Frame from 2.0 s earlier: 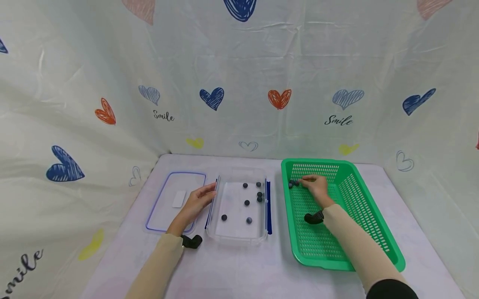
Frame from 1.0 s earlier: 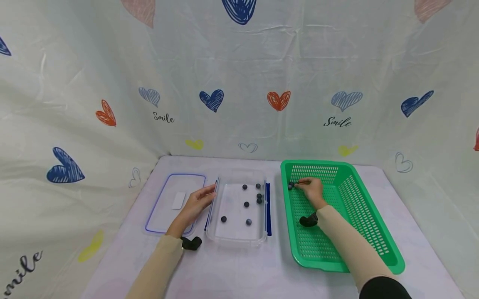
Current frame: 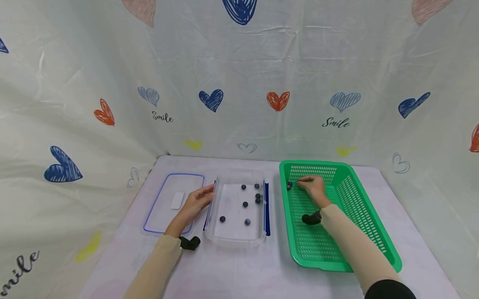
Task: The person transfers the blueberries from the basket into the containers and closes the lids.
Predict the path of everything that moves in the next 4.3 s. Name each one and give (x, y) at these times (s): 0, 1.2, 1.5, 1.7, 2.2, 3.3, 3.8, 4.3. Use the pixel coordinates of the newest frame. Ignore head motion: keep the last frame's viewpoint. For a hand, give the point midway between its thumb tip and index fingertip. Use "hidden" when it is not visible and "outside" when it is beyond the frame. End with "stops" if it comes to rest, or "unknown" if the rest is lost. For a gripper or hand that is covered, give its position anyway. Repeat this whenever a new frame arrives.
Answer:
blueberry: (298, 184) (296, 176) (293, 176) (290, 176) (280, 175) (259, 181) (253, 187) (250, 208)
right hand: (298, 182) (296, 176) (293, 176) (290, 175) (280, 175) (258, 182) (252, 187) (250, 189)

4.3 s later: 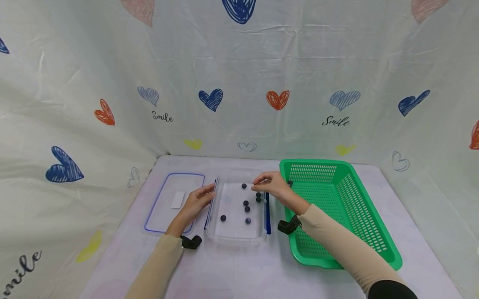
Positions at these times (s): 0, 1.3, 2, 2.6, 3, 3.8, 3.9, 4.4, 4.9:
right hand: (250, 188) (275, 175) (291, 175) (294, 181) (292, 184) (288, 187) stops

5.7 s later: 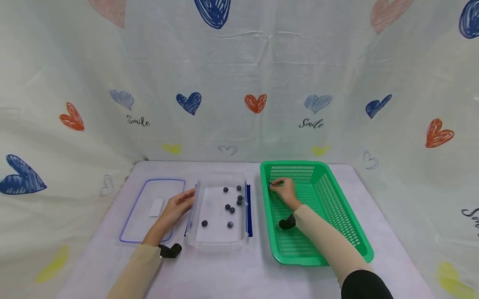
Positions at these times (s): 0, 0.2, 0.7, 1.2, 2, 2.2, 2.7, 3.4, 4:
blueberry: (271, 186) (271, 186) (274, 182) (271, 177) (252, 175) (245, 177) (235, 183) (223, 195) (223, 195)
right hand: (270, 187) (271, 186) (274, 182) (272, 175) (253, 176) (246, 178) (236, 184) (241, 182) (259, 175)

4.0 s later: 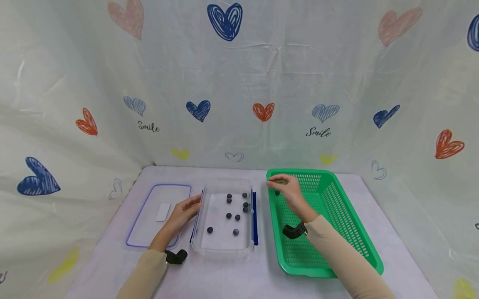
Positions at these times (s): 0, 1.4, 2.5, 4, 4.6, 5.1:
blueberry: (277, 193) (277, 193) (277, 192) (280, 187) (278, 185) (266, 181)
right hand: (266, 182) (279, 189) (276, 194) (281, 188) (278, 184) (266, 182)

